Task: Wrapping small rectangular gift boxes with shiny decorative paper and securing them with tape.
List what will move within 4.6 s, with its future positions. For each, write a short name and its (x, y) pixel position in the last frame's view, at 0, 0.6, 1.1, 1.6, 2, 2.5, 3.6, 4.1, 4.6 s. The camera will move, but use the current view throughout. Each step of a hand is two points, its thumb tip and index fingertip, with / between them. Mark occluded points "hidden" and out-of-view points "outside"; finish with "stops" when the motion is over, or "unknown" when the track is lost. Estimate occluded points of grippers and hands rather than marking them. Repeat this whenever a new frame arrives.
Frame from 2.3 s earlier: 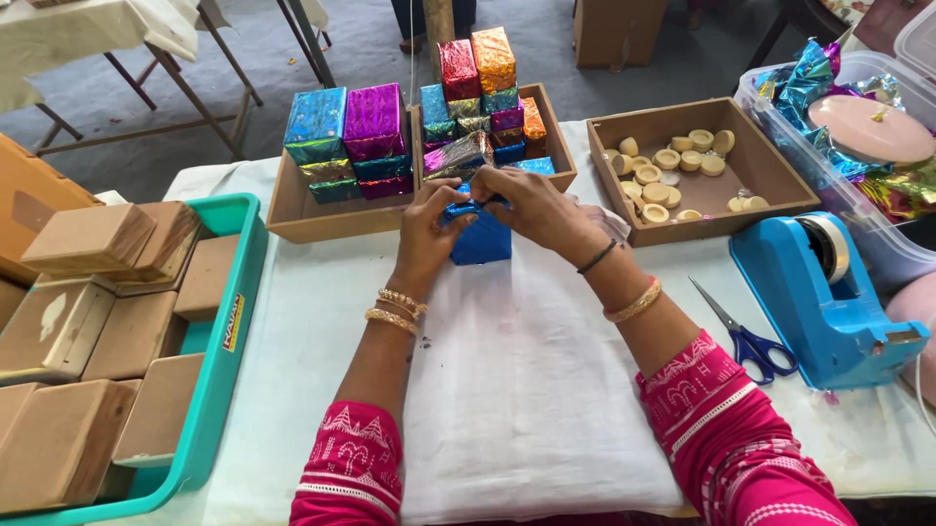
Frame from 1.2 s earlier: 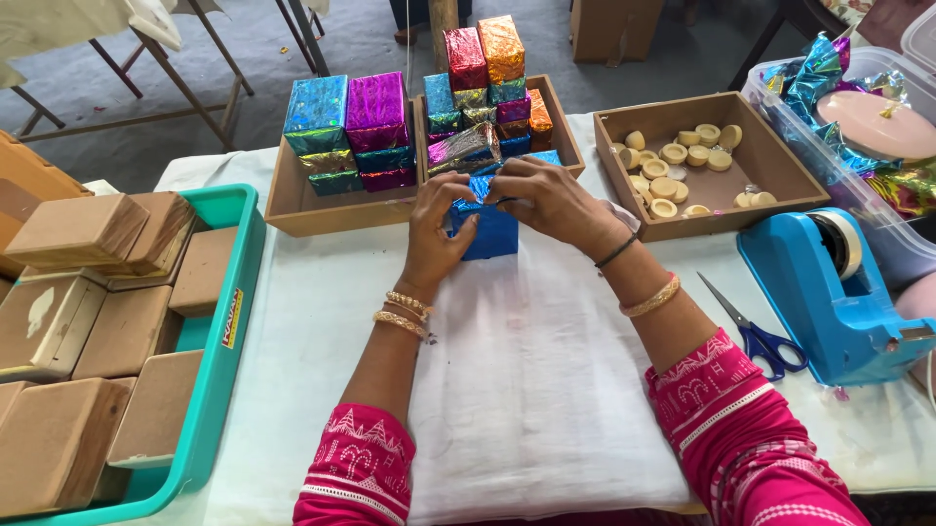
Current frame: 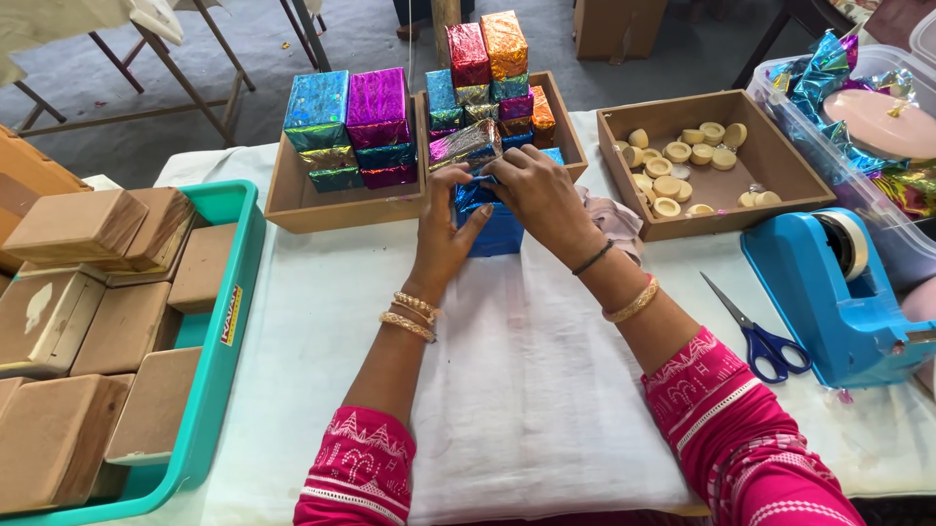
left hand: (491, 207)/(467, 175) (480, 214)/(479, 197) (477, 211)/(475, 194) (476, 207)/(463, 193) (473, 208)/(467, 198) (470, 206)/(464, 197) (477, 203)/(477, 200) (485, 199)/(474, 178) (491, 201)/(461, 160)
right hand: (491, 185)/(488, 172) (484, 192)/(484, 182) (489, 213)/(479, 188) (489, 211)/(479, 187) (494, 197)/(483, 187) (488, 207)/(485, 198) (492, 203)/(487, 184) (490, 206)/(494, 191) (529, 179)/(532, 144)

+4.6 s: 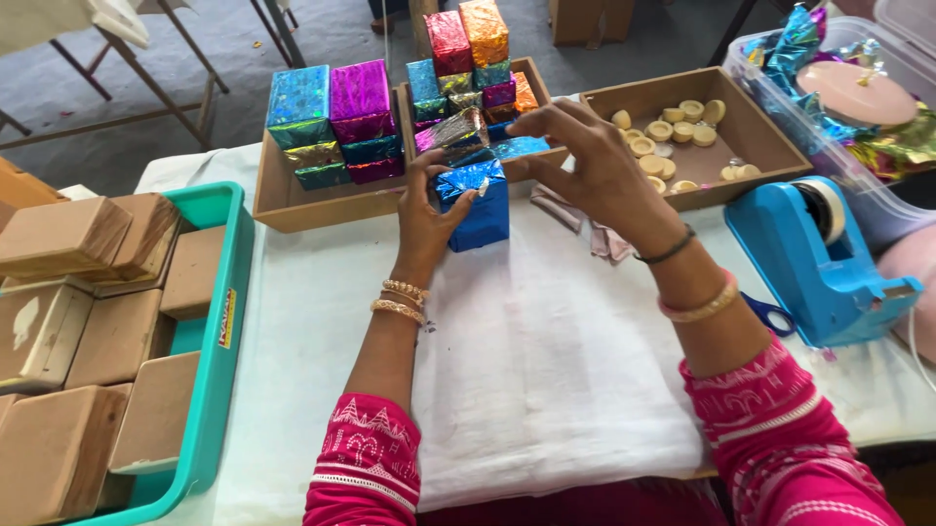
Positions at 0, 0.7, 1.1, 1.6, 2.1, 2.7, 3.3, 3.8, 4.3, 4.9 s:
strip of clear tape: hidden hidden (852, 250) (870, 235) (892, 295) (871, 322) (502, 196) (475, 181) stops
left hand: (476, 192)/(443, 152) (465, 192)/(429, 147) (466, 192)/(430, 150) (468, 194)/(433, 155) (466, 191)/(429, 154) (465, 186)/(449, 165) (469, 190)/(461, 165) stops
right hand: (514, 167)/(515, 131) (886, 259)/(885, 263) (867, 265)/(880, 270) (906, 257)/(909, 262) (898, 301)/(911, 298) (863, 331)/(877, 343) (501, 206)/(516, 207) (474, 187)/(484, 187) (471, 188)/(485, 189) (473, 184)/(491, 163)

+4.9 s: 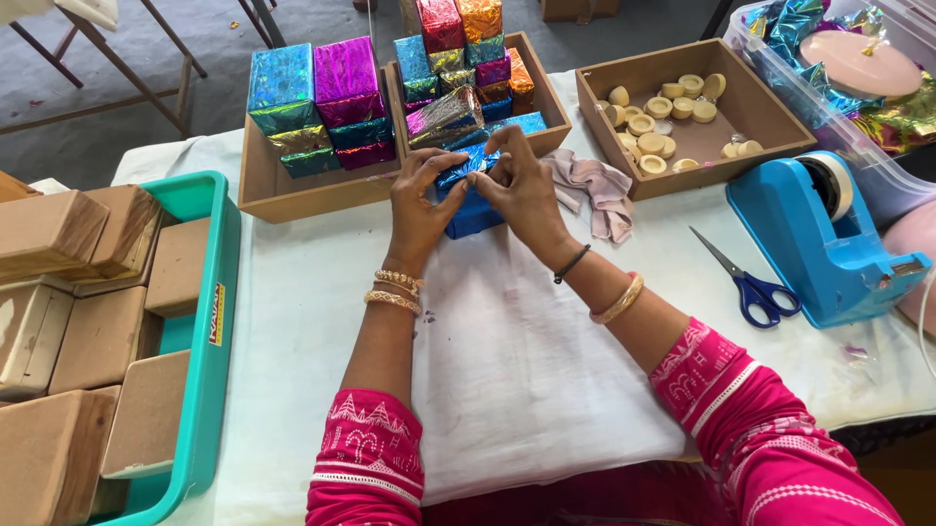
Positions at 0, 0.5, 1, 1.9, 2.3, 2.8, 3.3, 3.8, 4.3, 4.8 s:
blue foil-wrapped box: (469, 199) (471, 199) (469, 199) (473, 188) (455, 155) (494, 132) (480, 177) (482, 191) stops
left hand: (468, 182)/(463, 154) (480, 172)/(464, 161) (469, 164)/(458, 166) (478, 172)/(456, 144) (401, 152)/(391, 141) (457, 180)/(451, 159) (488, 189)/(455, 147) (482, 172)/(455, 135) (480, 168)/(449, 135) (495, 188)/(476, 148)
right hand: (472, 173)/(490, 150) (479, 174)/(488, 160) (474, 183)/(483, 165) (498, 171)/(512, 138) (446, 223)/(461, 244) (512, 158)/(517, 131) (505, 204)/(502, 167) (503, 167)/(504, 148) (524, 108)/(539, 85) (509, 132)/(521, 105)

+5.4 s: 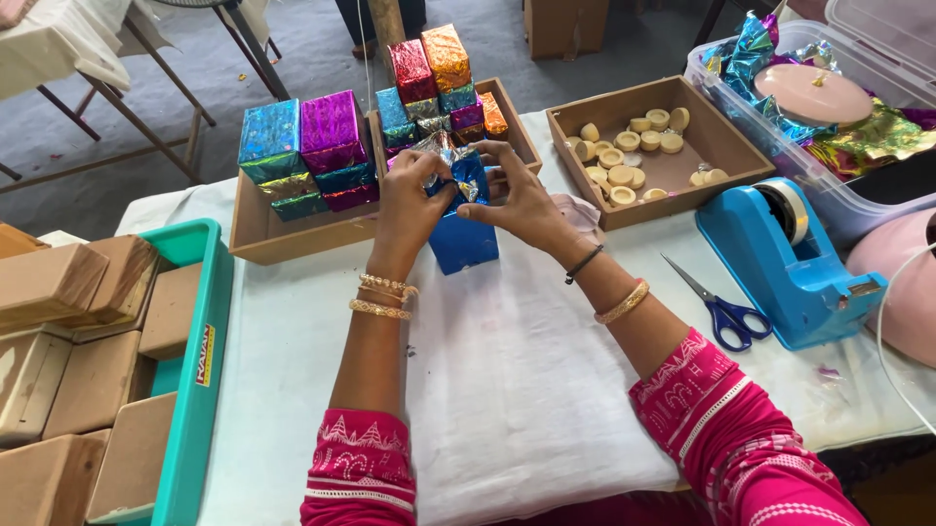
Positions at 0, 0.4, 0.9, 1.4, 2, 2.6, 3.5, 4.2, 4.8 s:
left hand: (453, 186)/(445, 172) (459, 179)/(443, 172) (425, 154)/(391, 162) (460, 182)/(419, 136) (485, 201)/(473, 214) (466, 213)/(473, 198) (460, 230)/(479, 195) (463, 223)/(467, 193) (459, 213)/(460, 181)
right hand: (462, 207)/(475, 149) (469, 197)/(477, 155) (475, 196)/(478, 156) (475, 197)/(478, 157) (482, 194)/(479, 156) (479, 161)/(478, 136) (452, 156)/(447, 131) (472, 194)/(465, 145) (471, 181)/(465, 146)

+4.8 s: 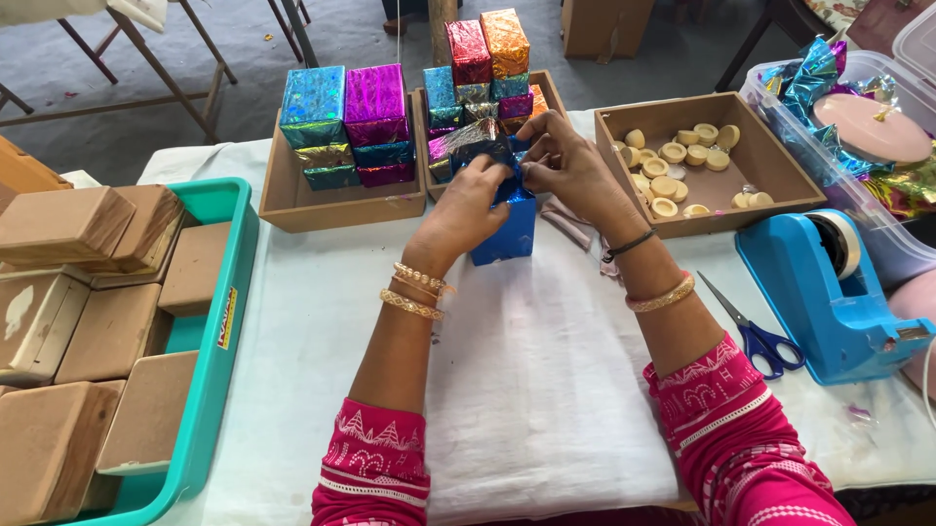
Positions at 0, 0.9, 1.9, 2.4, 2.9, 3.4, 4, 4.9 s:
left hand: (507, 206)/(511, 174) (489, 159)/(485, 135) (485, 179)/(474, 182) (495, 184)/(493, 179) (493, 195)/(504, 186) stops
right hand: (525, 175)/(524, 139) (518, 188)/(506, 166) (523, 191)/(494, 165) (516, 191)/(493, 150) (509, 169)/(504, 147) (500, 157)/(496, 149) (504, 171)/(502, 145) (504, 151)/(496, 123)

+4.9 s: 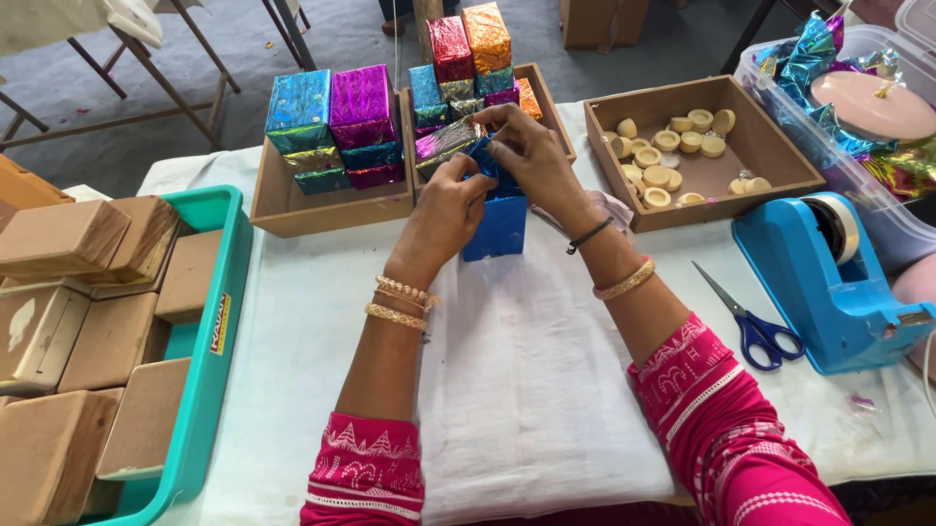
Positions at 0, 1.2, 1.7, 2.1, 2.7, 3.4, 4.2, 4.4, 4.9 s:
left hand: (482, 193)/(497, 182) (477, 193)/(494, 180) (479, 202)/(473, 160) (486, 193)/(471, 168) (456, 162)/(445, 142) (472, 172)/(467, 151) (450, 166)/(444, 171) (451, 166)/(447, 169) (464, 179)/(463, 171)
right hand: (488, 148)/(478, 120) (505, 182)/(488, 140) (504, 200)/(485, 146) (503, 191)/(496, 127) (502, 185)/(479, 178) (497, 160)/(502, 143) (497, 189)/(470, 173) (494, 187)/(462, 161) (483, 182)/(460, 146)

